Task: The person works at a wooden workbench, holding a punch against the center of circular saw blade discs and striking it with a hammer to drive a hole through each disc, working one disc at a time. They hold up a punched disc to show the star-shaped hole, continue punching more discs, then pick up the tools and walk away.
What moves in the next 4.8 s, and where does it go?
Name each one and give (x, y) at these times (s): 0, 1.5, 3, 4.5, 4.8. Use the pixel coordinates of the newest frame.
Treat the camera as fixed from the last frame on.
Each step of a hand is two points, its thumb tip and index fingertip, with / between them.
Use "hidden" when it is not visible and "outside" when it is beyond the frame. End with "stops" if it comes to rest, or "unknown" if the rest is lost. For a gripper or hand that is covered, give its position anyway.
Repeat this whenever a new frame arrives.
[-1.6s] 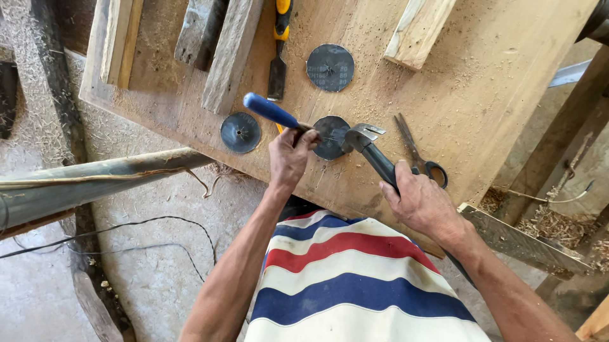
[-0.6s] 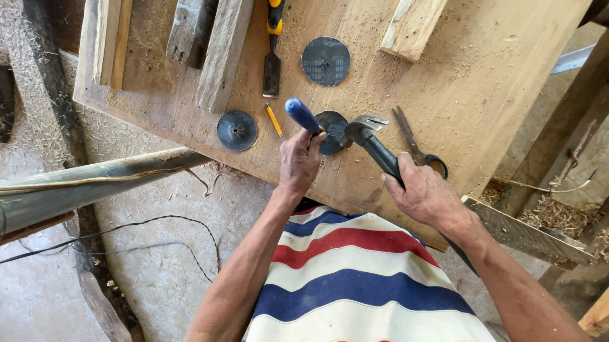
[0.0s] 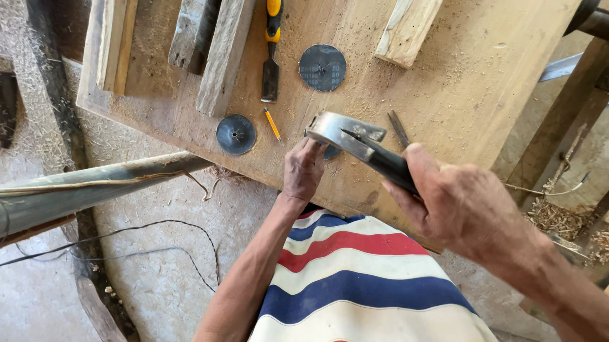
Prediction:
black-handled claw hammer: (400, 171) (392, 171) (404, 167) (387, 171) (387, 172)
blue-handled screwdriver: hidden (295, 136) (307, 146) (311, 150) (299, 129)
right hand: (392, 184)/(414, 173) (385, 182)/(401, 176) (395, 183)/(409, 177) (383, 183)/(400, 172) (382, 182)/(400, 174)

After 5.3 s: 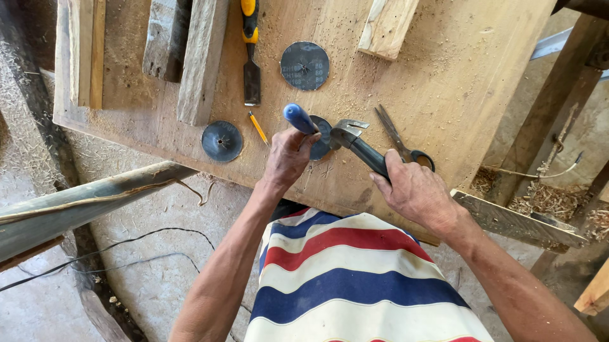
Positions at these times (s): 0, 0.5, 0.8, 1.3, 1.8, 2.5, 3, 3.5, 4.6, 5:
black-handled claw hammer: (380, 165) (383, 167) (434, 176) (399, 167) (380, 174) (377, 172) (376, 172) (376, 171) (378, 174) (364, 162)
blue-handled screwdriver: (308, 127) (310, 130) (319, 130) (337, 126) (282, 105) (278, 133) (275, 136) (277, 134) (300, 138) (295, 129)
left hand: (317, 136)/(317, 132) (318, 138)/(317, 134) (317, 138)/(321, 132) (328, 135)/(332, 125) (305, 120)/(303, 120) (306, 137)/(303, 134) (303, 138)/(301, 135) (303, 136)/(302, 135) (309, 141)/(313, 134) (309, 136)/(309, 129)
right hand: (375, 178)/(394, 173) (378, 178)/(396, 170) (400, 193)/(421, 164) (391, 178)/(408, 176) (371, 183)/(390, 179) (369, 182)/(387, 175) (369, 184)/(387, 180) (370, 184)/(388, 177) (362, 166)/(357, 135) (367, 170)/(362, 131)

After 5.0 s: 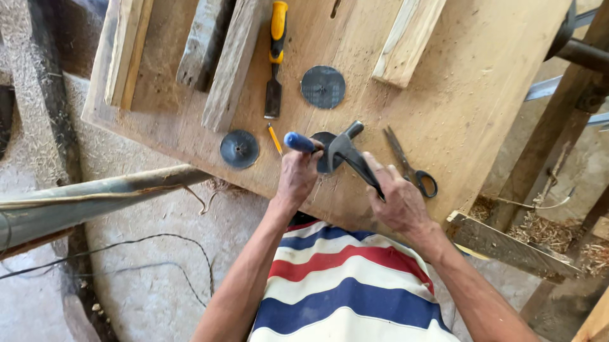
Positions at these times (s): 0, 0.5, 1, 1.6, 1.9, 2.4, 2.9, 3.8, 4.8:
black-handled claw hammer: (371, 181) (376, 200) (382, 197) (381, 196) (382, 196) (418, 199) (386, 188) (384, 190) (399, 183)
blue-handled screwdriver: (307, 145) (295, 144) (306, 141) (310, 141) (309, 141) (318, 146) (323, 162) (305, 143) (321, 155)
left hand: (320, 153)/(321, 146) (315, 149)/(318, 146) (321, 150)/(320, 147) (323, 152)/(320, 150) (322, 153)/(320, 151) (323, 157)/(322, 154) (314, 163)/(324, 156) (320, 153)/(320, 148) (320, 166)/(321, 151)
right hand: (373, 188)/(371, 152) (363, 189)/(362, 162) (368, 184)/(364, 165) (369, 184)/(365, 167) (370, 185)/(366, 168) (401, 193)/(406, 156) (376, 183)/(382, 185) (373, 186)/(381, 186) (374, 203)/(383, 155)

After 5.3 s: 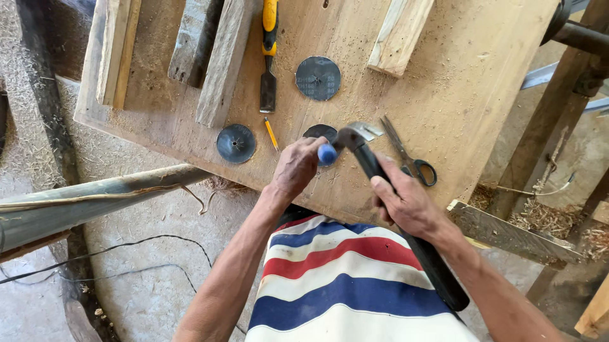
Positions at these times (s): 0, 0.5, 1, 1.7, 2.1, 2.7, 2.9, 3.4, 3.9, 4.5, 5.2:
black-handled claw hammer: (390, 195) (389, 197) (389, 198) (391, 159) (419, 160) (445, 129) (445, 139) stops
blue-handled screwdriver: (326, 153) (295, 128) (304, 127) (288, 120) (279, 116) (175, 115) (188, 109) (174, 105) stops
dark round sanding disc: (321, 138) (321, 138) (321, 138) (321, 138) (321, 138) (321, 138) (321, 138) (324, 164) (358, 172) (410, 195) (411, 194)
grey printed sanding disc: (318, 78) (318, 78) (318, 78) (318, 78) (318, 78) (318, 78) (318, 78) (318, 78) (318, 78) (259, 134) (244, 139)
black-handled scissors: (406, 158) (406, 158) (406, 158) (406, 158) (406, 158) (406, 158) (406, 158) (406, 158) (406, 158) (406, 158) (363, 151)
left hand: (316, 155)/(325, 149) (316, 141)/(315, 138) (317, 143)/(318, 139) (320, 145)/(320, 140) (305, 139)/(307, 142) (196, 130)/(194, 140) (204, 128)/(199, 137) (310, 164)/(317, 167) (320, 135)/(308, 120) (285, 146)/(240, 125) (270, 147)/(220, 129)
right hand: (375, 181)/(370, 153) (372, 181)/(368, 159) (373, 182)/(370, 159) (368, 175)/(346, 129) (408, 165)/(419, 146) (428, 138)/(450, 119) (336, 164)/(348, 120) (339, 156)/(333, 153) (369, 165)/(365, 160) (425, 180)/(417, 170) (397, 158)/(408, 152)

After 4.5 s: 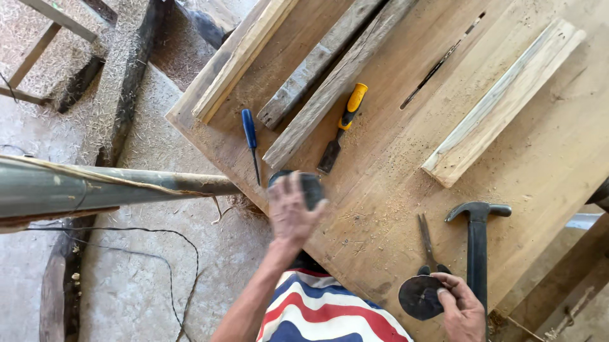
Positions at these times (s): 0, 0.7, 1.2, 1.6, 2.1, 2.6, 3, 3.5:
blue-handled screwdriver: (252, 144) (252, 144) (252, 144) (252, 144) (252, 144) (252, 144) (252, 144) (271, 175)
dark round sanding disc: (422, 296) (427, 296) (381, 263) (304, 306) (388, 329) (353, 209) (361, 158) (353, 226)
grey printed sanding disc: (309, 191) (294, 187) (296, 219) (253, 313) outside (226, 324) (250, 188) (260, 240)
black-handled scissors: (430, 256) (417, 257) (331, 259) (184, 319) outside (161, 332) (210, 153) hidden
short yellow pencil: (320, 191) (320, 191) (320, 191) (320, 191) (320, 191) (324, 175) hidden hidden
yellow and black chisel: (343, 128) (343, 128) (343, 128) (343, 128) (343, 128) (343, 128) (349, 124) (327, 179)
left hand: (325, 207)/(294, 175) (310, 201)/(275, 170) (289, 213)/(294, 203) (251, 269)/(264, 264) (187, 318)/(205, 332) (206, 280)/(218, 289) (251, 145)/(243, 159) (276, 193)/(275, 194)
right hand: (441, 287)/(435, 274) (421, 257)/(433, 255) (354, 230)/(354, 224) (261, 287)/(264, 278) (354, 288)/(360, 286) (327, 172)/(341, 169) (347, 114)/(367, 122) (326, 186)/(332, 186)

